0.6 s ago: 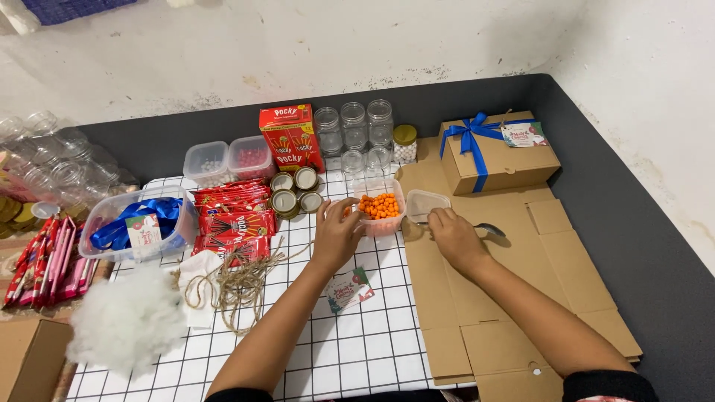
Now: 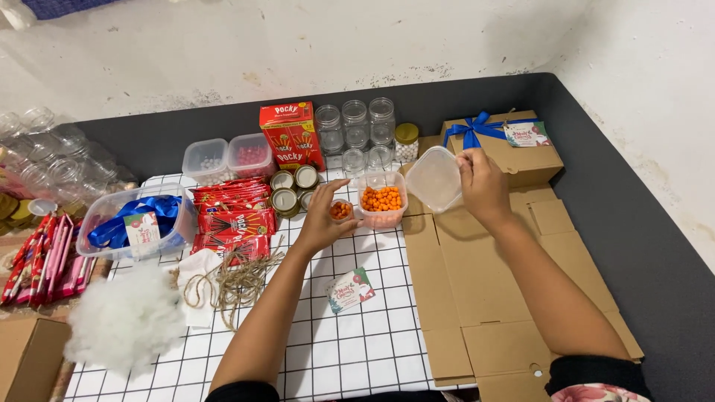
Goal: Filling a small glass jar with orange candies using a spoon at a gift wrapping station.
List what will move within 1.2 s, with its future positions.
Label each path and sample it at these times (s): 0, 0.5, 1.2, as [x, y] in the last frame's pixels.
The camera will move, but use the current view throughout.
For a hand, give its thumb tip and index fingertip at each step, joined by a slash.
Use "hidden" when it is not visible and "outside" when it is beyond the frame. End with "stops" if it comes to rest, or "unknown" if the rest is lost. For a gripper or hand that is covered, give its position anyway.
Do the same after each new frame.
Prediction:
clear plastic container lid: [435, 179] [381, 190] [382, 191]
left hand: [361, 227]/[348, 182] [371, 222]/[358, 178] [367, 204]/[366, 192]
right hand: [461, 159]/[462, 159] [390, 167]/[391, 166] [396, 167]/[400, 163]

